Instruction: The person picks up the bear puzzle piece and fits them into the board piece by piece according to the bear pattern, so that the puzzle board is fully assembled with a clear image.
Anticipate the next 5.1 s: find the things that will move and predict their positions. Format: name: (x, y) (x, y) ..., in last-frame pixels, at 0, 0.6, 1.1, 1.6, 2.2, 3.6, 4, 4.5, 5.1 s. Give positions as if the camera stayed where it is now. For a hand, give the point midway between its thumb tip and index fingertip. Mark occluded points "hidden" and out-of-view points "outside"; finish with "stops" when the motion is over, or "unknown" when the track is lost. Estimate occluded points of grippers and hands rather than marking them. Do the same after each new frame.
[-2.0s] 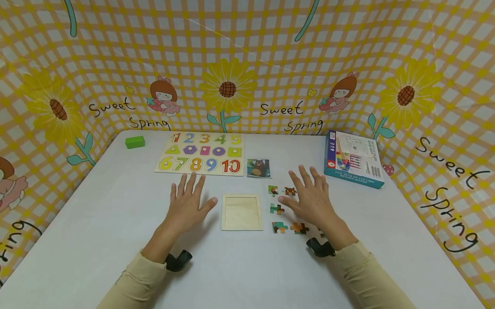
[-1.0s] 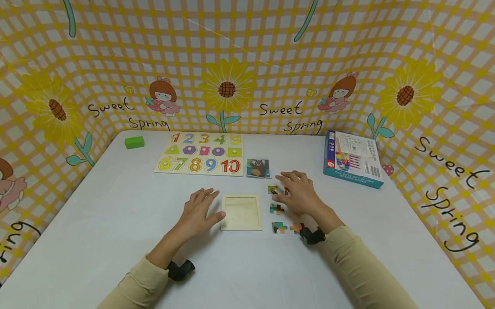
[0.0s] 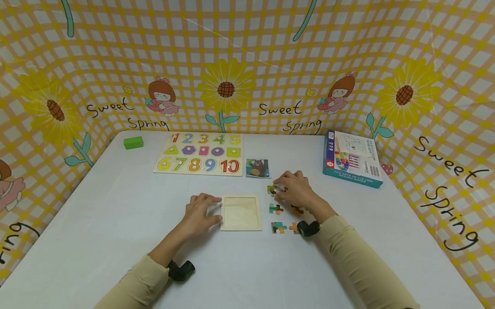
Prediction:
green corner puzzle piece: (271, 190) (271, 190) (272, 190) (271, 189) (267, 189) (234, 202) (231, 202) stops
right hand: (286, 189) (287, 189) (288, 190) (288, 189) (284, 189) (252, 201) (249, 201) stops

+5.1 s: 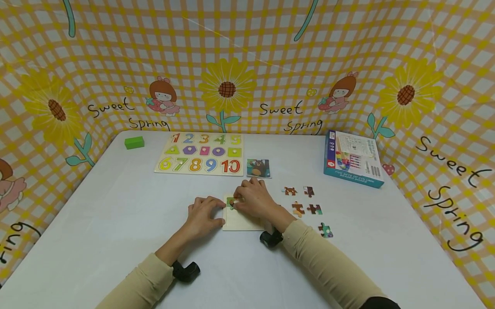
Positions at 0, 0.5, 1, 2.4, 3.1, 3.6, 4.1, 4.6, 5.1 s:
brown bear-face puzzle piece: (290, 191) (290, 191) (290, 191) (289, 190) (290, 191) (289, 191) (286, 191) (273, 194) (256, 199)
right hand: (248, 201) (248, 202) (262, 197) (304, 191) (305, 191) (305, 191) (302, 190) (288, 194) (272, 199)

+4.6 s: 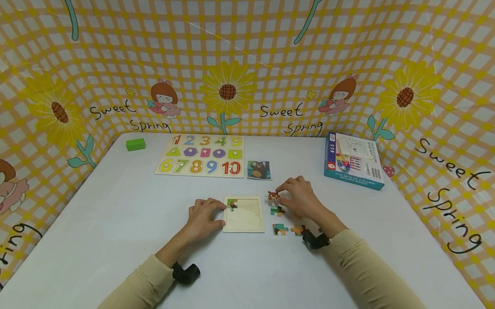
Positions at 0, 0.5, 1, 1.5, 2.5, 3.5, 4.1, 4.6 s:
brown bear-face puzzle piece: (273, 196) (256, 200) (247, 202) (243, 202) stops
right hand: (288, 195) (272, 200) (263, 201) (259, 202) (258, 203) (258, 203) (259, 203) (263, 201)

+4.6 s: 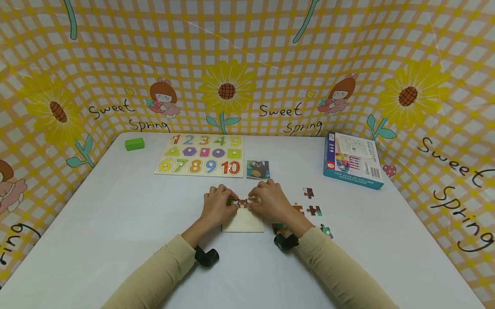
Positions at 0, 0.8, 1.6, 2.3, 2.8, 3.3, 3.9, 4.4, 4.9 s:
dark purple corner puzzle piece: (309, 192) (309, 192) (309, 192) (309, 192) (309, 192) (300, 191) (278, 197) (262, 200) (254, 202)
right hand: (262, 201) (307, 191) (325, 192) (324, 193) (324, 193) (316, 191) (293, 196) (278, 199) (271, 202)

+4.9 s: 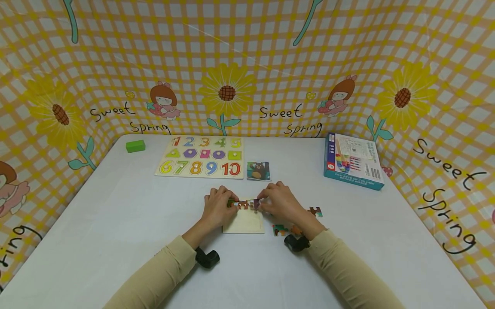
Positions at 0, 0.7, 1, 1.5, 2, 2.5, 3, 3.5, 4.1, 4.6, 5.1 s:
left hand: (251, 203) (251, 203) (251, 203) (261, 203) (262, 203) (261, 203) (261, 203) (247, 206) (240, 216) stops
right hand: (271, 203) (269, 203) (269, 203) (269, 204) (269, 204) (269, 202) (269, 203) (269, 203) (268, 203) (269, 203) (281, 205)

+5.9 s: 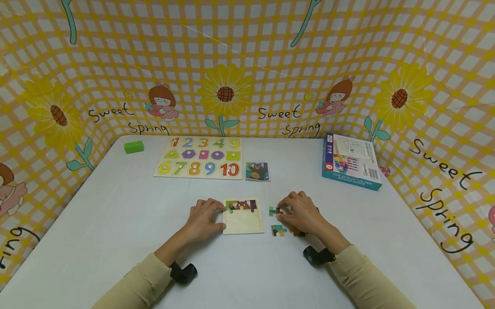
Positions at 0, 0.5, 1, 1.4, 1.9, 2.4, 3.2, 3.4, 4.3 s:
teal edge puzzle piece: (275, 211) (275, 211) (275, 211) (269, 211) (252, 214) (239, 215) (232, 214) stops
right hand: (290, 211) (290, 211) (291, 211) (285, 210) (268, 212) (255, 213) (248, 214) stops

